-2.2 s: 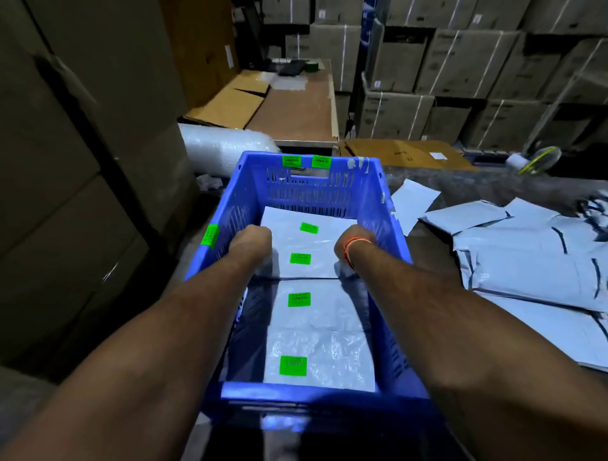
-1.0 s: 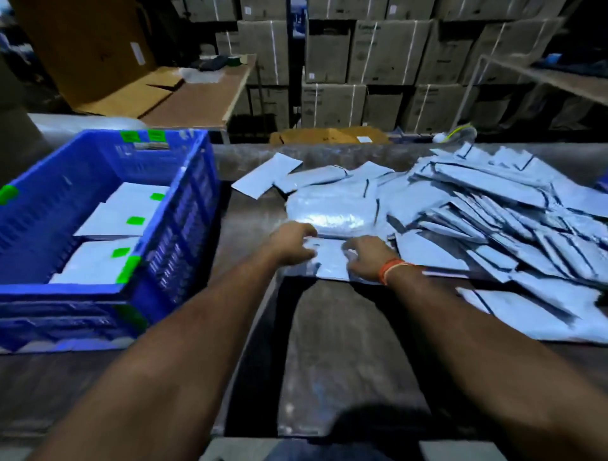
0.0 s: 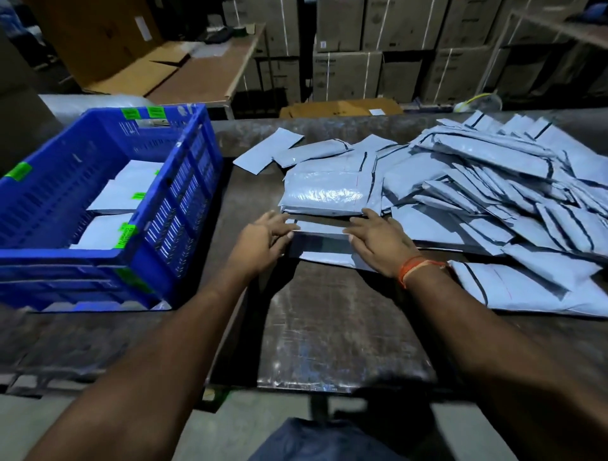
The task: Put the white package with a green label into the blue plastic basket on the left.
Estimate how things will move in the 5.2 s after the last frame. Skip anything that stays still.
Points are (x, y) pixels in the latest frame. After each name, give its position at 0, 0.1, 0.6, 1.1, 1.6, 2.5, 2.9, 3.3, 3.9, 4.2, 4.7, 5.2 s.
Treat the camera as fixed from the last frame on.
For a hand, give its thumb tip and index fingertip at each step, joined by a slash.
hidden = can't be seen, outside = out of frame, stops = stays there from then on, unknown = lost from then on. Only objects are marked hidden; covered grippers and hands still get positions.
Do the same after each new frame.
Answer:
white package with green label: (321, 229) (320, 232) (323, 298) (304, 309) (300, 310) (303, 311) (304, 309) (300, 268) (83, 155) (67, 185) (101, 218) (106, 223)
left hand: (289, 235)/(296, 228) (284, 230)/(288, 226) (277, 271)/(277, 266) (308, 311)/(309, 284) (295, 315)/(298, 284) (272, 308)/(270, 283) (259, 303)/(263, 282) (246, 253)/(257, 250) (64, 165)/(67, 159) (39, 186)/(63, 185) (80, 224)/(89, 214) (101, 160)/(105, 152)
right hand: (352, 235)/(346, 236) (353, 240)/(359, 250) (359, 275)/(352, 265) (327, 320)/(335, 290) (308, 318)/(322, 285) (329, 327)/(348, 300) (334, 321)/(347, 293) (347, 281)/(343, 269) (175, 147)/(162, 147) (137, 160)/(140, 163) (158, 201)/(169, 194) (123, 146)/(124, 146)

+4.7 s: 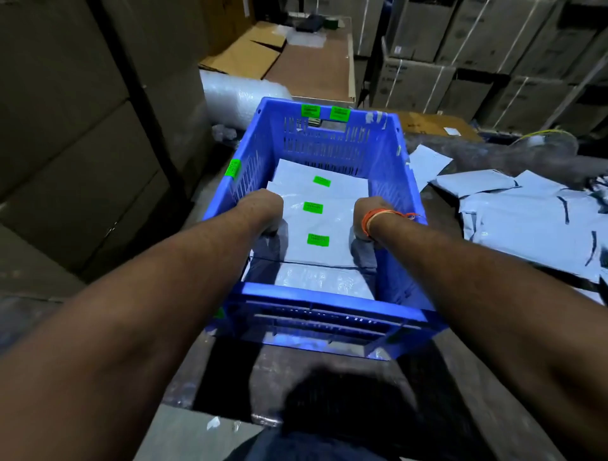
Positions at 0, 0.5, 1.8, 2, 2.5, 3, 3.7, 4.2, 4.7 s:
white package with green label: hidden hidden (488, 293) (507, 312) (503, 348) (513, 350) (511, 350) (516, 351) (533, 301)
left hand: (266, 235)/(267, 223) (357, 177)/(350, 166) (548, 315)/(542, 304) (537, 317)/(537, 307) (511, 338)/(532, 338) (559, 359)/(548, 328) (520, 357)/(504, 325) (522, 365)/(507, 337) (527, 298)/(533, 291)
right hand: (367, 225)/(367, 215) (402, 168)/(392, 166) outside/(571, 305) outside/(606, 333) outside outside/(606, 333) outside (602, 380)/(602, 349) outside

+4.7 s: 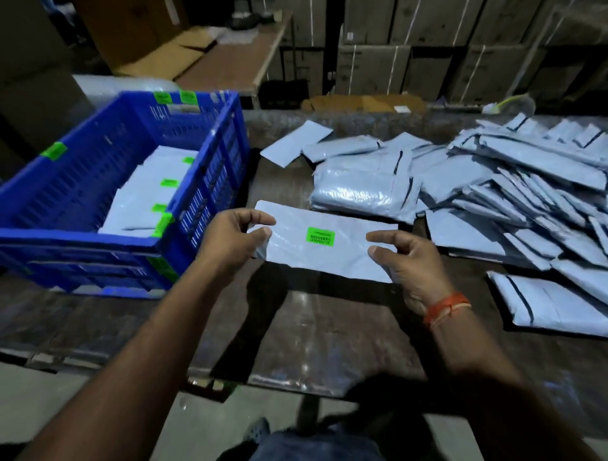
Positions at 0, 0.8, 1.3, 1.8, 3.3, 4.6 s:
white package with green label: (323, 240) (95, 179) (121, 233) (114, 236) (123, 228) (123, 228)
white package with green label: (364, 192) (364, 192) (364, 192) (364, 192) (361, 196) (342, 282)
left hand: (268, 229)/(272, 223) (76, 187)/(78, 181) (99, 239)/(93, 239) (91, 229)/(87, 235) (338, 201)/(329, 185) (333, 296)/(333, 265)
right hand: (370, 250)/(368, 239) (152, 174)/(143, 173) (164, 237)/(174, 234) (157, 248)/(173, 244) (407, 221)/(386, 190) (348, 298)/(351, 267)

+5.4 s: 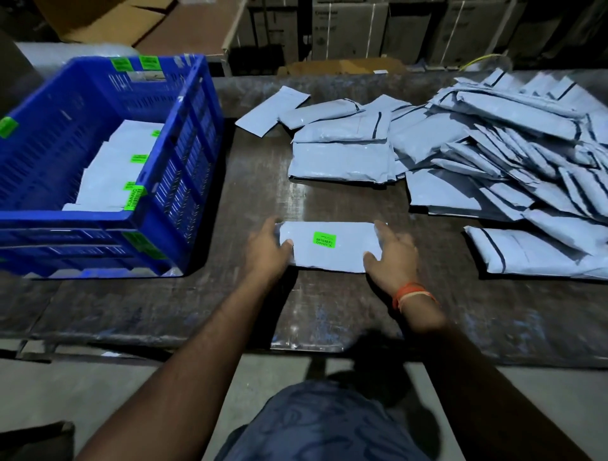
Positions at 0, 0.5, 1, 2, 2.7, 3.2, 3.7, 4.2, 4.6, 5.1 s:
white package with green label: (328, 245) (283, 169) (113, 130) (94, 216) (88, 211) stops
white package with green label and black stripe: (341, 162) (341, 162) (341, 162) (341, 162) (341, 162) (341, 162) (339, 161) (338, 177) (323, 235) (321, 233)
left hand: (287, 241)/(280, 221) (228, 159)/(237, 150) (71, 139)/(75, 125) (64, 200)/(71, 203) (101, 97)/(110, 87) (284, 124)/(290, 119) (310, 185)/(313, 156) (295, 170)/(292, 172) (270, 221)/(260, 217) (299, 237)/(302, 214)
right hand: (368, 254)/(377, 224) (343, 181)/(338, 162) (189, 136)/(183, 116) (145, 220)/(156, 201) (152, 123)/(157, 120) (325, 142)/(327, 139) (381, 187)/(365, 153) (381, 178)/(380, 163) (373, 228)/(383, 210) (334, 238)/(339, 215)

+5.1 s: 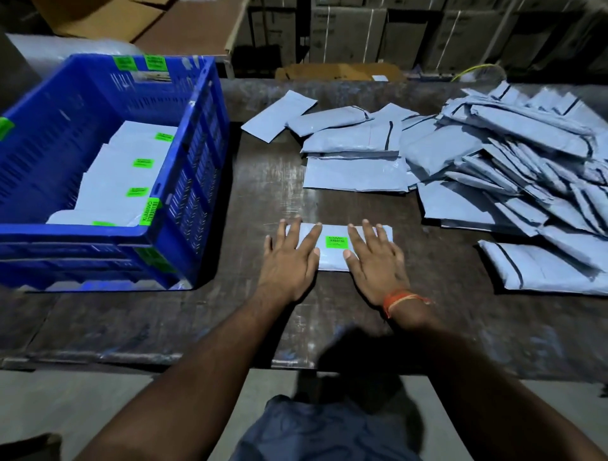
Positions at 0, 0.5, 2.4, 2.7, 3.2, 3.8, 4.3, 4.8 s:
white package with green label and black stripe: (336, 246) (338, 250) (97, 222) (81, 221) stops
white package with green label and black stripe: (356, 174) (356, 174) (356, 174) (356, 174) (356, 174) (356, 174) (354, 175) (350, 214)
left hand: (314, 250)/(316, 226) (300, 250)/(297, 230) (42, 225)/(49, 215) (32, 209)/(35, 198) (148, 102)/(148, 97) (330, 155)/(331, 151) (325, 183)/(330, 180) (318, 200)/(309, 202)
right hand: (351, 252)/(354, 227) (375, 259)/(378, 231) (146, 222)/(158, 212) (133, 216)/(149, 205) (212, 125)/(208, 125) (371, 162)/(368, 161) (386, 192)/(385, 190) (387, 197)/(392, 178)

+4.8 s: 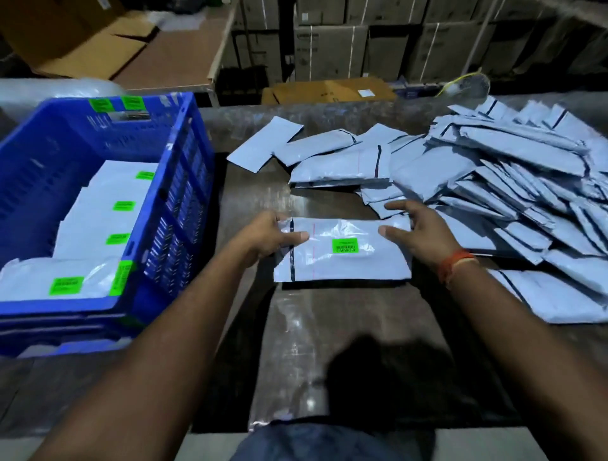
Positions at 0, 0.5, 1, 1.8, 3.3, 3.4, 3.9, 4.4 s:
white package with green label and black stripe: (343, 250) (336, 281) (338, 283) (180, 173) (88, 235) stops
left hand: (308, 238)/(299, 242) (319, 286)/(315, 260) (293, 285)/(286, 260) (104, 172)/(111, 163) (97, 154)/(104, 144) (124, 139)/(131, 129) (296, 152)/(302, 149) (307, 192)/(313, 165)
right hand: (381, 230)/(385, 209) (344, 287)/(346, 259) (380, 288)/(385, 256) (252, 169)/(249, 161) (147, 149)/(133, 152) (183, 140)/(164, 143) (339, 162)/(328, 163) (375, 178)/(362, 158)

